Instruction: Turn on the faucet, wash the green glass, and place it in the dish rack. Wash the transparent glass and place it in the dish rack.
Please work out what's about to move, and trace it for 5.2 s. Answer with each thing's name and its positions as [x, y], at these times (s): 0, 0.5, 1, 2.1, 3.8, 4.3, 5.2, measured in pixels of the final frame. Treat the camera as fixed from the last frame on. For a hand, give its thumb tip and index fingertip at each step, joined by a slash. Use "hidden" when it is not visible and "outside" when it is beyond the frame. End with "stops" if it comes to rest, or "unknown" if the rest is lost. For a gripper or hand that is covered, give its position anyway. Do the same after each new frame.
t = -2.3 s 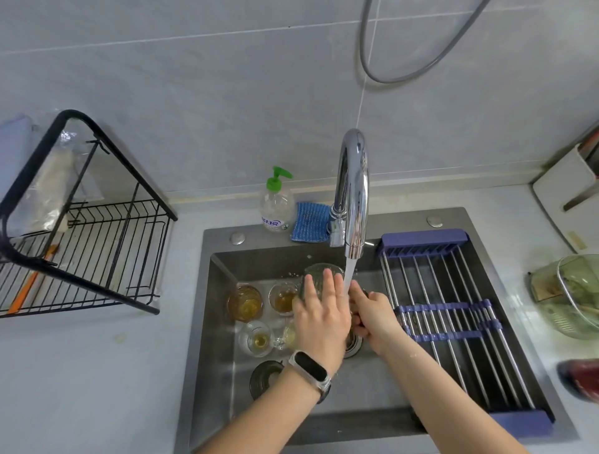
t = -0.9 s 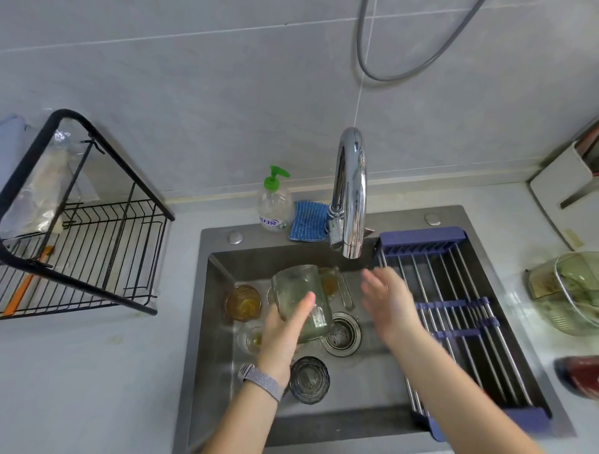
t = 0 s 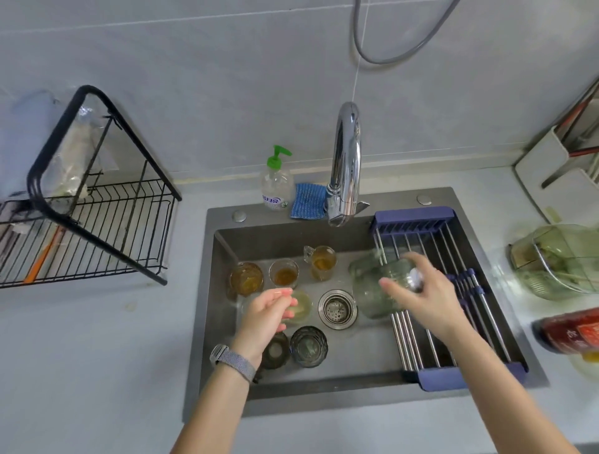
green ribbed glass mug: [383, 286] [373, 307] [312, 309] [89, 317] [44, 214] stops
left hand: [288, 297]/[294, 292] [274, 330]/[284, 322] [213, 380]/[219, 370] outside outside [12, 332]/[30, 329] [257, 343]/[266, 339]
right hand: [381, 281]/[395, 256] [363, 307]/[381, 275] [315, 299]/[310, 309] [2, 319]/[40, 317] outside/[26, 202] [93, 328]/[106, 320] [328, 354]/[333, 339]

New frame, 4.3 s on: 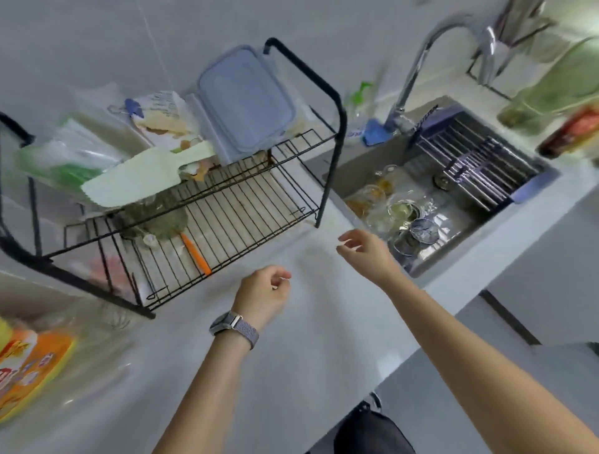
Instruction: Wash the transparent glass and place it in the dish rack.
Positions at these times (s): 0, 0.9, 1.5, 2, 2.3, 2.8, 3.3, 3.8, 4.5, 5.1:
transparent glass mug with blue sticker: [400, 213] [400, 213] [400, 213] [390, 216] [393, 215] [443, 179] [479, 180] [466, 160] [465, 139] [465, 133]
chrome faucet lever: [426, 118] [426, 118] [426, 118] [426, 118] [426, 118] [426, 118] [426, 118] [428, 109] [417, 121] [447, 106]
left hand: [284, 278]/[289, 274] [439, 207]/[441, 204] [431, 200]/[431, 194] [413, 209]/[413, 202] [412, 210]/[416, 199] [425, 178]/[413, 180] [463, 166]/[467, 178] [448, 152]/[453, 160] [458, 142]/[459, 152] [465, 137]/[451, 152]
right hand: [340, 246]/[339, 240] [478, 194]/[474, 186] [445, 198]/[431, 187] [405, 225]/[382, 211] [406, 225]/[383, 211] [457, 190]/[434, 182] [476, 164]/[453, 186] [438, 104]/[431, 87] [428, 113]/[426, 119] [449, 96]/[451, 95]

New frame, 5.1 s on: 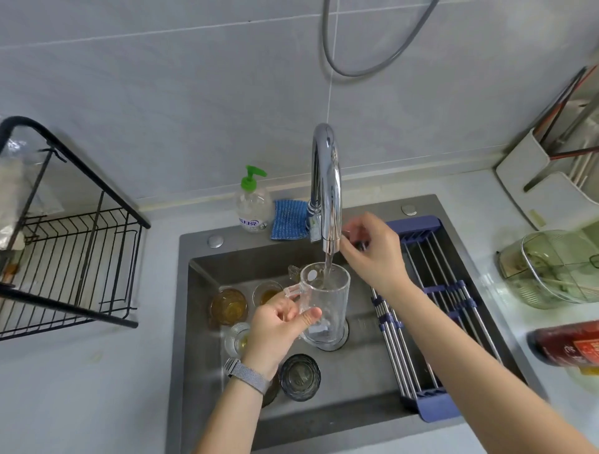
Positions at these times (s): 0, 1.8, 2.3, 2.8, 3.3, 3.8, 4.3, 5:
transparent glass mug with blue sticker: [324, 303] [310, 302] [313, 301] [303, 297] [309, 285] [307, 291] [306, 304] [314, 301]
left hand: [319, 310]/[285, 324] [303, 276]/[314, 291] [306, 272]/[310, 283] [296, 271]/[297, 276] [293, 265]/[298, 262] [293, 266]/[316, 289] [296, 270]/[307, 289] [307, 273]/[312, 288]

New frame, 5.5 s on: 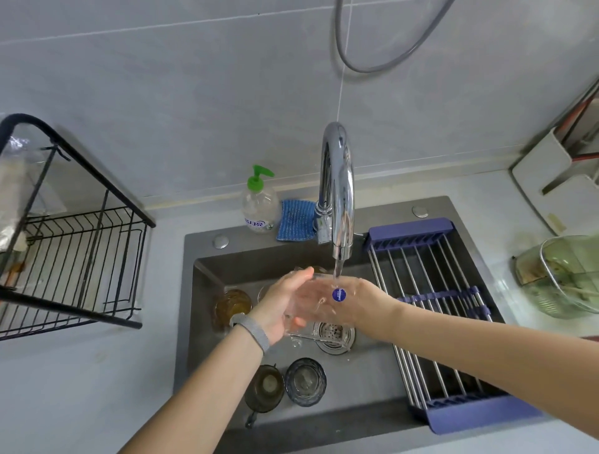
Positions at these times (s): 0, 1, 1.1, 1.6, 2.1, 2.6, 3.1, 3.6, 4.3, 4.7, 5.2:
transparent glass mug with blue sticker: [321, 302] [326, 308] [322, 312] [317, 310] [308, 295] [312, 310] [315, 305] [314, 303] [310, 298] [317, 306] [313, 295]
left hand: [316, 270]/[319, 284] [313, 277]/[327, 295] [313, 279]/[325, 299] [314, 288]/[328, 296] [268, 269]/[298, 270] [271, 268]/[312, 296] [299, 279]/[312, 286] [302, 281]/[321, 292] [296, 279]/[297, 269] [310, 277]/[320, 292] [299, 275]/[309, 286]
right hand: [316, 325]/[312, 310] [317, 296]/[330, 304] [324, 303]/[324, 309] [331, 315]/[316, 302] [329, 308]/[314, 299] [329, 314]/[305, 300] [319, 310]/[310, 295] [333, 293]/[321, 292] [336, 305]/[316, 285] [316, 289]/[320, 283] [344, 276]/[352, 273]

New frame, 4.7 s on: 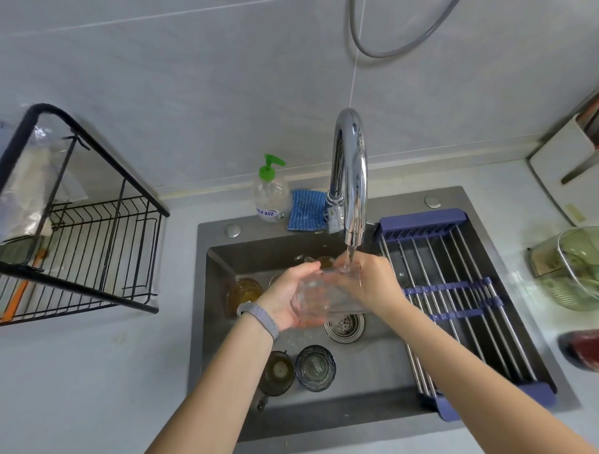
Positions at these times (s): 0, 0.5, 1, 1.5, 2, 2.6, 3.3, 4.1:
transparent glass mug with blue sticker: [328, 294] [324, 283] [334, 291] [338, 295] [335, 292] [338, 296] [348, 300] [336, 286]
left hand: [321, 265]/[331, 280] [310, 264]/[320, 274] [329, 264]/[335, 281] [332, 265]/[335, 281] [323, 264]/[324, 277] [323, 268]/[331, 283] [357, 278]/[349, 280] [313, 271]/[332, 287]
right hand: [327, 277]/[331, 271] [355, 264]/[363, 261] [356, 304]/[307, 303] [335, 311]/[321, 302] [347, 307]/[303, 295] [329, 290]/[325, 290] [329, 306]/[333, 302] [373, 265]/[378, 297]

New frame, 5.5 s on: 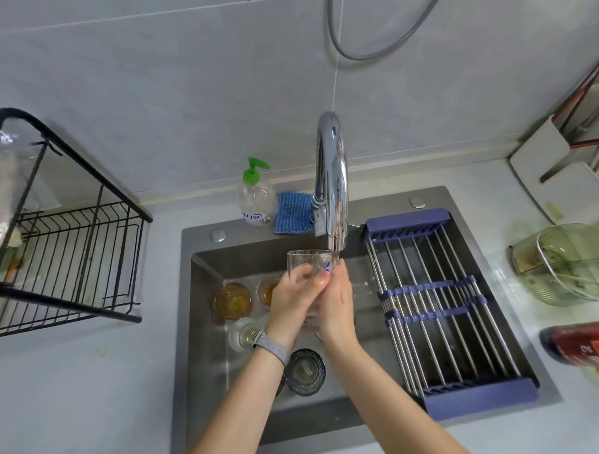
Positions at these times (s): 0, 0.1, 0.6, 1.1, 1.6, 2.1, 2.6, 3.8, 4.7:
transparent glass mug with blue sticker: [312, 283] [310, 282] [312, 295] [324, 307] [315, 308] [316, 305] [309, 303] [321, 296] [321, 304]
left hand: [332, 277]/[322, 272] [329, 277]/[311, 267] [325, 279]/[322, 280] [334, 284]/[335, 283] [289, 264]/[317, 274] [307, 279]/[333, 292] [309, 280]/[327, 289] [296, 282]/[303, 281] [321, 275]/[336, 288]
right hand: [334, 265]/[326, 258] [331, 271]/[317, 262] [335, 264]/[332, 259] [349, 261]/[329, 275] [330, 279]/[346, 315] [344, 284]/[360, 314] [322, 293]/[313, 290] [349, 286]/[336, 310] [345, 271]/[363, 292]

